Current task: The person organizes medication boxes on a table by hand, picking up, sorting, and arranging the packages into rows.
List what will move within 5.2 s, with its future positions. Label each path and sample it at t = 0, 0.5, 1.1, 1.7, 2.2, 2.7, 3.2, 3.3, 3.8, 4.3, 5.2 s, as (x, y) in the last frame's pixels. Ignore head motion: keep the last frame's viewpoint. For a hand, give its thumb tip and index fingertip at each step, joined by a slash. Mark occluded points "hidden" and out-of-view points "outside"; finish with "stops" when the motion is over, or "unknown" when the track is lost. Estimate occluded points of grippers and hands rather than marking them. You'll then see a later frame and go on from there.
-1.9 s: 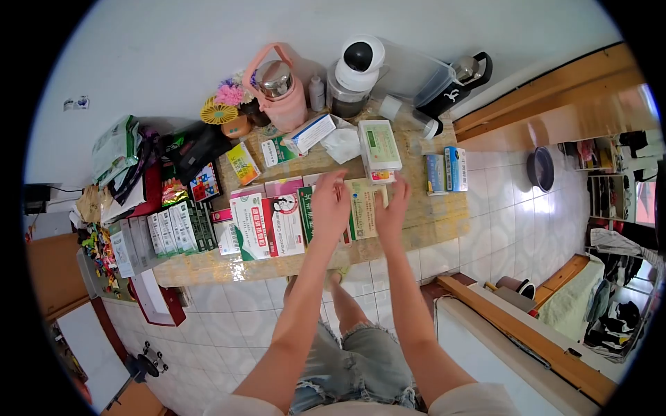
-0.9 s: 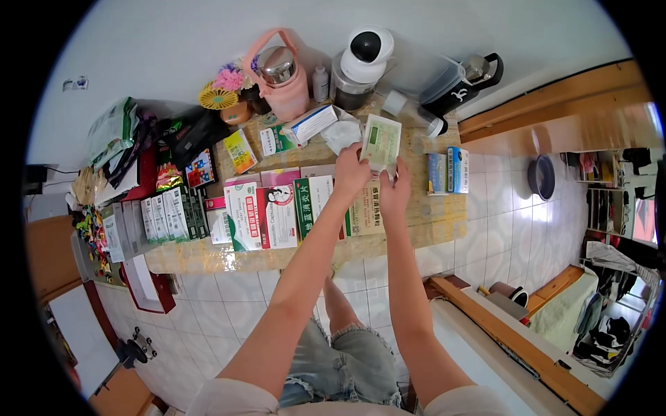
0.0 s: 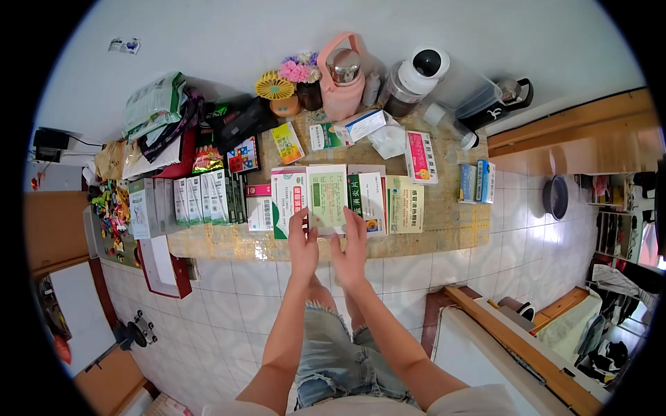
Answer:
white medicine box with magenta panel: (420, 157) (420, 157) (420, 157) (423, 154) (426, 165) (411, 197) (405, 197) (406, 197) (408, 181) stops
white medicine box with blue stripe and green swoosh: (363, 125) (363, 125) (363, 125) (363, 125) (363, 125) (363, 125) (363, 125) (363, 125) (363, 125) (367, 121) (411, 202)
left hand: (311, 231)/(307, 210) (308, 236)/(304, 216) (311, 230)/(304, 208) (418, 175)/(415, 156) (420, 196)/(415, 174) (414, 231)/(408, 215) (413, 231)/(404, 213) (414, 230)/(407, 210) (352, 139)/(350, 128) (349, 129)/(339, 124) (400, 230)/(405, 211)
right hand: (337, 236)/(347, 209) (334, 242)/(341, 215) (339, 241)/(349, 213) (430, 173)/(438, 163) (435, 195)/(436, 180) (416, 229)/(422, 213) (410, 228)/(419, 210) (410, 229)/(419, 210) (387, 157)/(398, 135) (362, 133)/(367, 122) (418, 220)/(425, 202)

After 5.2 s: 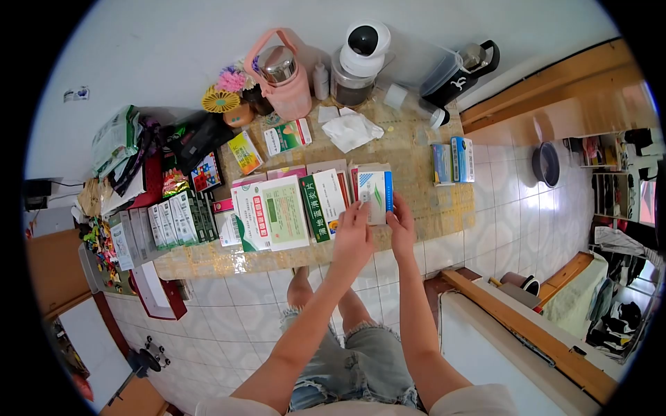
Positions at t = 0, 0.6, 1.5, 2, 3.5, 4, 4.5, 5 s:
blue and white medicine box with black characters: (462, 159) (462, 159) (462, 157) (463, 162) (325, 201) stops
left hand: (365, 228)/(366, 206) (352, 229)/(357, 208) (436, 177)/(431, 166) (451, 174)/(446, 162) (311, 216)/(306, 195) (312, 216)/(311, 193) (438, 190)/(437, 169) (439, 185)/(439, 165)
right hand: (387, 212)/(393, 192) (379, 219)/(387, 197) (456, 167)/(478, 160) (452, 175)/(480, 165) (324, 225)/(351, 196) (346, 219)/(365, 193) (452, 177)/(464, 167) (449, 179)/(457, 165)

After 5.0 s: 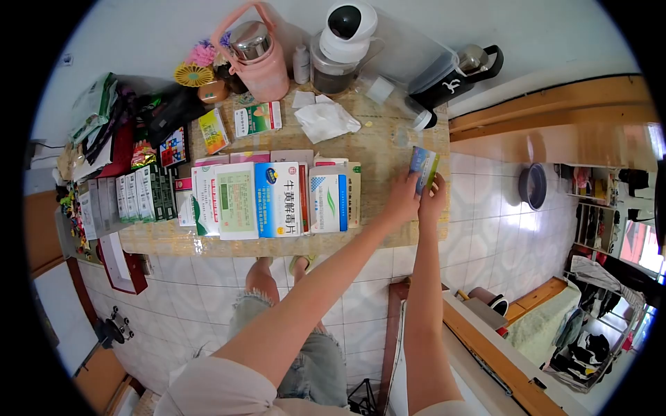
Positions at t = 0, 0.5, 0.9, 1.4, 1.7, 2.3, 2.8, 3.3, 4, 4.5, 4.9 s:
blue and lime-green medicine box: (423, 168) (333, 201) (333, 198) (323, 199) stops
yellow medicine box: (213, 131) (213, 131) (213, 131) (213, 131) (213, 131) (215, 125) (210, 138) (244, 203) (244, 214) stops
green and white medicine box with red stripe: (257, 119) (257, 119) (257, 119) (257, 119) (257, 119) (257, 119) (257, 119) (257, 119) (257, 119) (261, 117) (234, 114)
left hand: (412, 192)/(416, 170) (324, 243)/(324, 212) (327, 244)/(324, 214) (279, 223)/(282, 194) (204, 159)/(204, 141) (207, 138)/(204, 130) (190, 157)/(186, 140) (210, 218)/(214, 206) (200, 146)/(204, 135) (244, 118)/(249, 105) (222, 115)/(222, 104)
right hand: (424, 187)/(436, 173) (347, 222)/(358, 201) (341, 219)/(353, 199) (325, 203)/(336, 178) (230, 143)/(233, 122) (216, 134)/(221, 119) (210, 157)/(213, 128) (245, 223)/(248, 195) (246, 131)/(251, 117) (265, 113)/(268, 118) (231, 111)/(244, 106)

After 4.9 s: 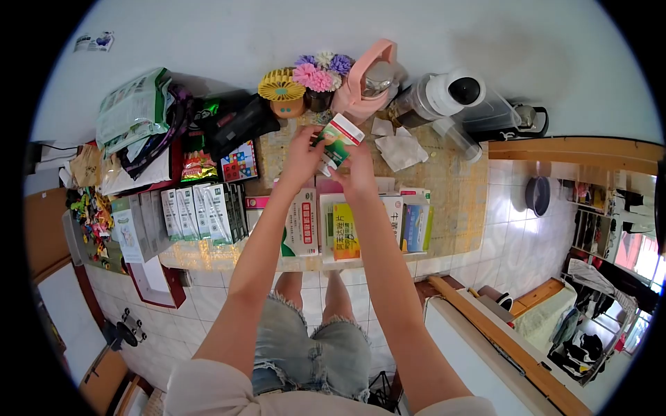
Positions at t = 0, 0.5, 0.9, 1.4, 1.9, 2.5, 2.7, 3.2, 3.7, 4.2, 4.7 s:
green and white medicine box with red stripe: (337, 144) (332, 208) (348, 230) stops
small white and pink medicine boxes: (256, 212) (256, 212) (256, 212) (256, 212) (256, 212) (261, 222) (262, 224) (241, 247) (293, 221) (294, 205) (298, 220)
left hand: (323, 142)/(321, 130) (312, 218)/(307, 203) (330, 246)/(324, 231) (333, 241)/(327, 222) (269, 242)/(266, 231) (261, 241)/(252, 237) (259, 239)/(255, 233) (248, 271)/(253, 255) (287, 252)/(282, 238) (291, 256)/(288, 245) (299, 264)/(297, 238)
right hand: (346, 145)/(348, 137) (336, 225)/(360, 192) (350, 245)/(371, 217) (352, 243)/(374, 214) (308, 262)/(316, 231) (260, 214)/(258, 199) (257, 220)/(253, 202) (239, 270)/(231, 250) (291, 219)/(291, 196) (288, 225)/(292, 203) (315, 262)/(319, 240)

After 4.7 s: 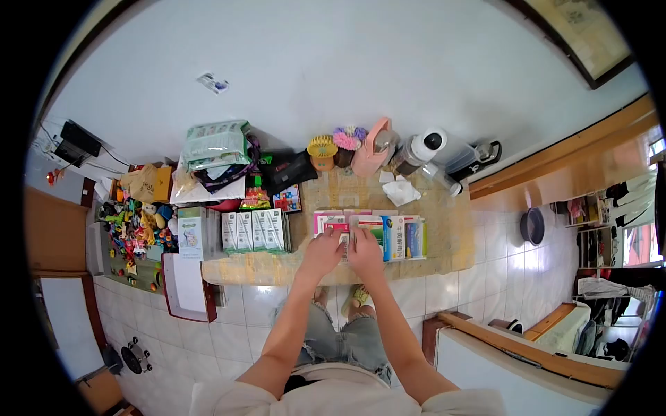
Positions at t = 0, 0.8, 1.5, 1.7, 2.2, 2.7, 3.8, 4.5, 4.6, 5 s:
small white and pink medicine boxes: (336, 229) (332, 239) (329, 248) (329, 248) (329, 248) (329, 248) (329, 248) (329, 248) (329, 248) hidden
left hand: (342, 244)/(340, 229) (301, 308)/(290, 294) outside outside (185, 396)/(179, 389) (130, 338)/(127, 330) (123, 323)/(124, 316) (140, 326)/(141, 319) (145, 317)/(145, 310) (153, 276)/(154, 272)
right hand: (352, 241)/(354, 227) (307, 299)/(295, 287) outside/(238, 415) outside/(219, 415) (181, 385)/(174, 380) (132, 331)/(129, 321) (127, 316)/(129, 310) (142, 325)/(143, 319) (145, 317)/(146, 311) (156, 276)/(155, 272)

